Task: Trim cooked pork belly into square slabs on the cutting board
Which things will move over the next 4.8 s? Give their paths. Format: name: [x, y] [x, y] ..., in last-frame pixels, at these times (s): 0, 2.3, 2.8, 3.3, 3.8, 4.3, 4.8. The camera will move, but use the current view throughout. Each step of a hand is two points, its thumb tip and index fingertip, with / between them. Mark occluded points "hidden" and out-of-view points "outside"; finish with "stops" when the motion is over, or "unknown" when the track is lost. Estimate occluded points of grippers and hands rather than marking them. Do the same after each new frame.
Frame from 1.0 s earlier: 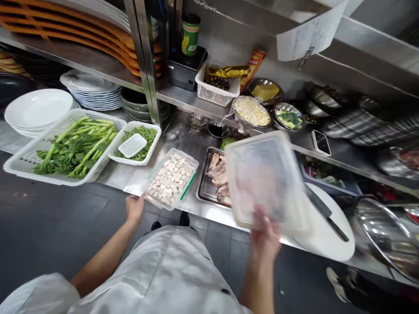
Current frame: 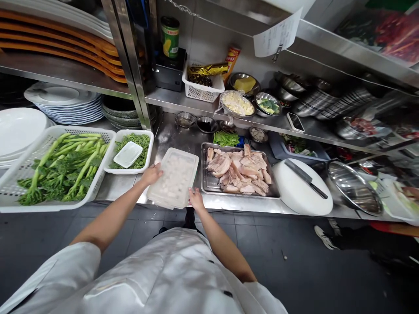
clear food container with green clips: [172, 181] [172, 181] [172, 181] [175, 179] [173, 196] [121, 230] outside
translucent plastic lid: [174, 177] [177, 173] [175, 173] [173, 175] [168, 193] [124, 227] outside
left hand: [162, 172]/[161, 165] [206, 191]/[202, 193] [195, 193]/[196, 189] [173, 198]/[177, 195] outside [57, 207]/[73, 203] outside
right hand: [188, 188]/[190, 188] [242, 193]/[214, 211] [202, 202]/[203, 207] [167, 206]/[167, 208] [165, 217]/[172, 209] [95, 279]/[108, 274] outside

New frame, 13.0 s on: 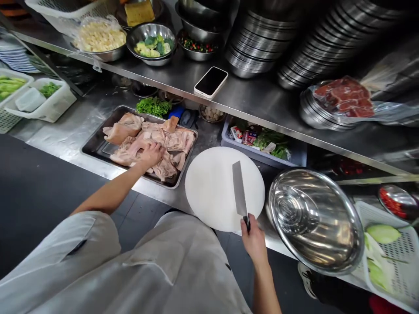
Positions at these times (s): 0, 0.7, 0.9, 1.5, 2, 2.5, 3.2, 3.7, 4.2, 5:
black-handled cleaver: [240, 191] [249, 204] [248, 203] [269, 217] [278, 219] [242, 183] [266, 205] [256, 210] [253, 208] [248, 189]
strip of cooked pork belly: [139, 146] [142, 135] [136, 131] [225, 181] [227, 189] [222, 187] [215, 171] [225, 190] [218, 181] [220, 185]
left hand: [160, 155]/[163, 151] [145, 135]/[143, 132] [134, 126]/[133, 128] [230, 183]/[232, 182] [219, 195]/[224, 186] [220, 196]/[225, 190] [217, 178]/[214, 168] [217, 196]/[229, 190] [217, 187]/[217, 177] [220, 192]/[224, 187]
right hand: [241, 219]/[242, 215] [241, 224]/[240, 223] [241, 223]/[241, 224] [256, 233]/[256, 233] [257, 242]/[254, 235] [236, 205]/[236, 200] [260, 228]/[257, 223] [245, 236]/[245, 231] [243, 236]/[242, 232] [240, 228]/[238, 224]

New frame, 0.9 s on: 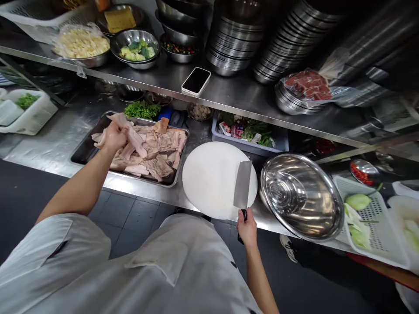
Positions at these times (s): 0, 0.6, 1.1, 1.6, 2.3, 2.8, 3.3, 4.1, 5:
black-handled cleaver: [243, 186] [262, 195] [270, 196] [235, 170] [259, 186] [251, 192] [248, 190] [241, 173] [241, 176]
strip of cooked pork belly: [129, 133] [220, 173] [223, 181] [218, 180] [210, 165] [221, 182] [214, 175] [216, 178] [217, 179]
left hand: [127, 129]/[125, 132] [225, 175]/[227, 174] [216, 188]/[220, 178] [217, 188]/[221, 182] [213, 171]/[209, 162] [215, 188]/[225, 182] [213, 180]/[213, 170] [217, 184]/[220, 179] [217, 182]/[220, 180]
right hand: [239, 209]/[239, 211] [253, 216]/[254, 216] [256, 223]/[252, 219] [233, 194]/[233, 190] [256, 211]/[253, 207] [245, 220]/[244, 217] [242, 221]/[241, 218] [239, 213]/[237, 209] [238, 210]/[237, 207]

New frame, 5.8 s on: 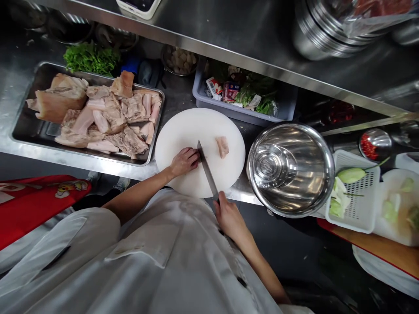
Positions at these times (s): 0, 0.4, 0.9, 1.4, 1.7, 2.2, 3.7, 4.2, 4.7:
black-handled cleaver: [208, 171] [208, 169] [203, 157] [198, 143] [204, 161] [206, 168] [200, 161] [202, 166] [194, 145]
right hand: [211, 193]/[211, 189] [215, 195]/[214, 190] [210, 187]/[209, 183] [206, 179]/[207, 175] [212, 194]/[212, 189] [214, 200]/[214, 196] [212, 200]/[209, 197] [210, 194]/[208, 192] [206, 186]/[205, 183]

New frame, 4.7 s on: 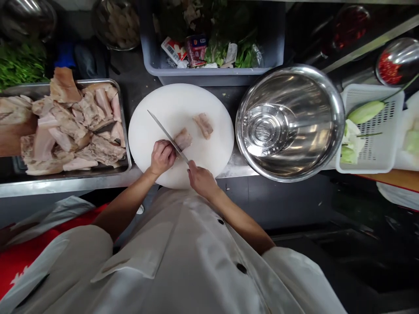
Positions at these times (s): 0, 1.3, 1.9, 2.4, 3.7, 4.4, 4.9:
black-handled cleaver: [168, 137] [176, 146] [169, 137] [172, 139] [184, 161] [185, 161] [181, 157]
right hand: [194, 178]/[194, 174] [197, 183]/[197, 179] [195, 179]/[194, 175] [193, 177]/[193, 173] [201, 189]/[200, 185] stops

